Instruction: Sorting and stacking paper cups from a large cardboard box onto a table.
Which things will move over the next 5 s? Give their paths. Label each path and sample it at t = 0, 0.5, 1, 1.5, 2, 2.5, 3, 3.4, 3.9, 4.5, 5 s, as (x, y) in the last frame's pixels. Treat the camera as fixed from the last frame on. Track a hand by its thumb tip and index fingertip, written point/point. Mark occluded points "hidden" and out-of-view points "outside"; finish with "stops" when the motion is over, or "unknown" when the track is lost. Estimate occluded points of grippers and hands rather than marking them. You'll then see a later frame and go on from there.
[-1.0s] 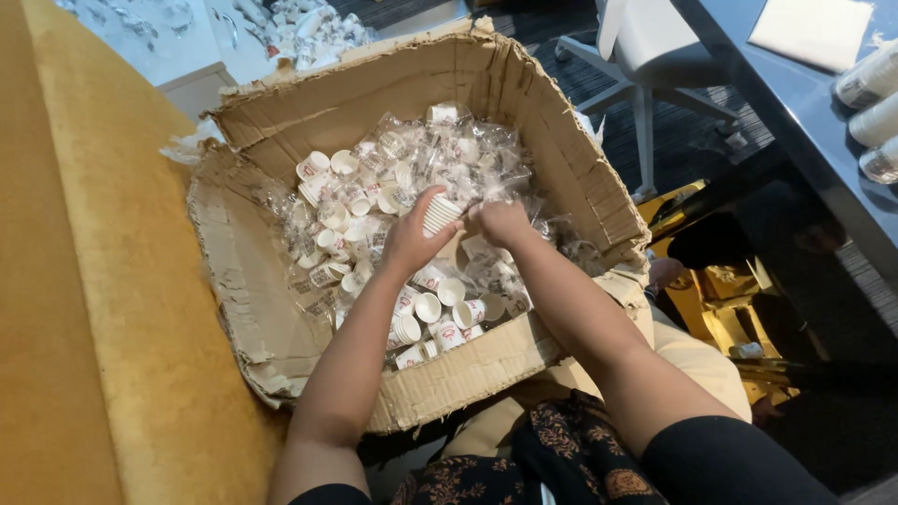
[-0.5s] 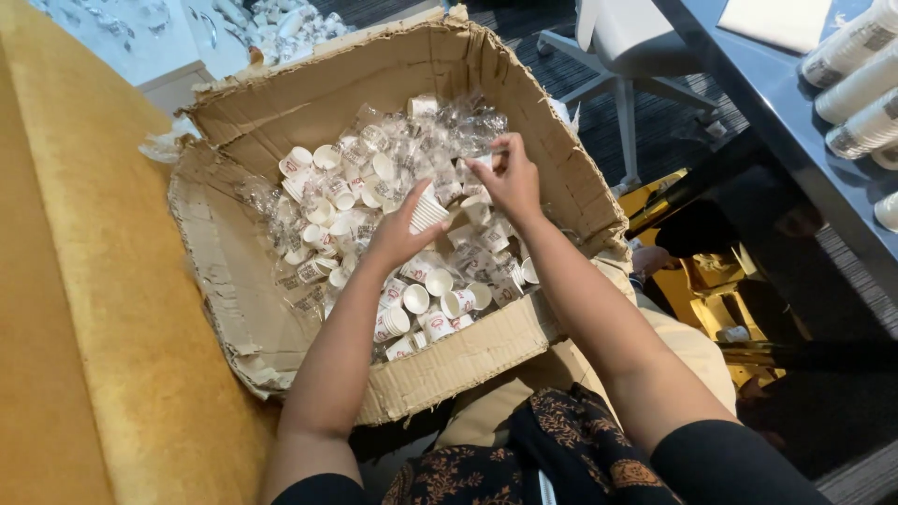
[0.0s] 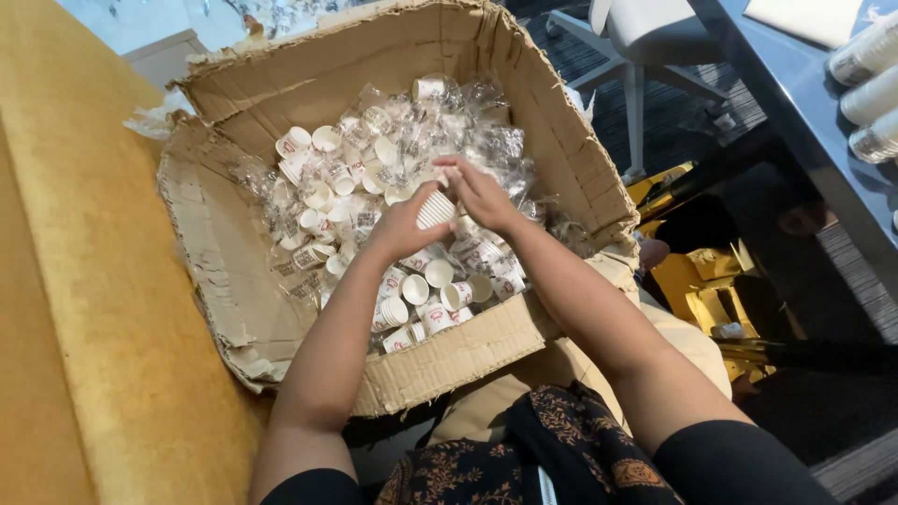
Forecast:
stack of white paper cups: (435, 210) (419, 202) (429, 218) (408, 187) (406, 192) (436, 207) (415, 193) (416, 196) (414, 188) (424, 191) (428, 193)
white paper cup with red logo: hidden hidden hidden hidden hidden hidden hidden hidden (500, 149) (436, 175) (440, 177)
left hand: (453, 231)/(439, 183) (439, 210)/(422, 177) (440, 238)/(440, 187) (425, 195)/(407, 158) (424, 198)/(402, 161) (444, 227)/(434, 177) (429, 203)/(410, 162) (429, 209)/(412, 166) (426, 193)/(397, 151) (438, 208)/(419, 164) (442, 211)/(423, 168)
right hand: (447, 173)/(436, 165) (477, 189)/(490, 178) (454, 217)/(456, 216) (473, 133)/(485, 115) (474, 240)/(469, 231) (454, 183)/(457, 167) (462, 231)/(457, 226) (468, 238)/(473, 228) (484, 157)/(503, 140) (486, 218)/(478, 211) (499, 218)/(496, 214)

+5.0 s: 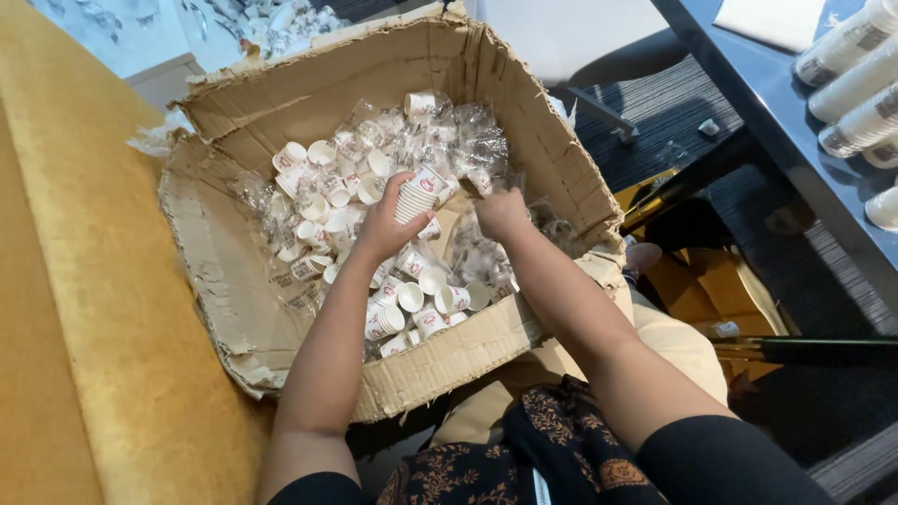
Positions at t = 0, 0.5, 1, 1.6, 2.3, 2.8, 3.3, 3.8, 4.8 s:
stack of white paper cups: (417, 198) (424, 218) (401, 195) (405, 197) (430, 227) (383, 180) (402, 193) (417, 204) (405, 193)
white paper cup with red logo: hidden hidden hidden hidden hidden hidden hidden (459, 153) (433, 142)
left hand: (431, 215)/(411, 174) (438, 239)/(425, 180) (419, 207)/(389, 165) (423, 210)/(393, 167) (428, 253)/(435, 204) (402, 194)/(367, 148) (420, 208)/(389, 156) (429, 222)/(412, 168) (420, 212)/(390, 155)
right hand: (490, 221)/(486, 217) (432, 191)/(436, 201) (421, 229)/(416, 208) (435, 239)/(435, 225) (439, 217)/(436, 211) (451, 210)/(439, 174) (447, 244)/(440, 206) (465, 157)/(465, 143) (445, 212)/(440, 206)

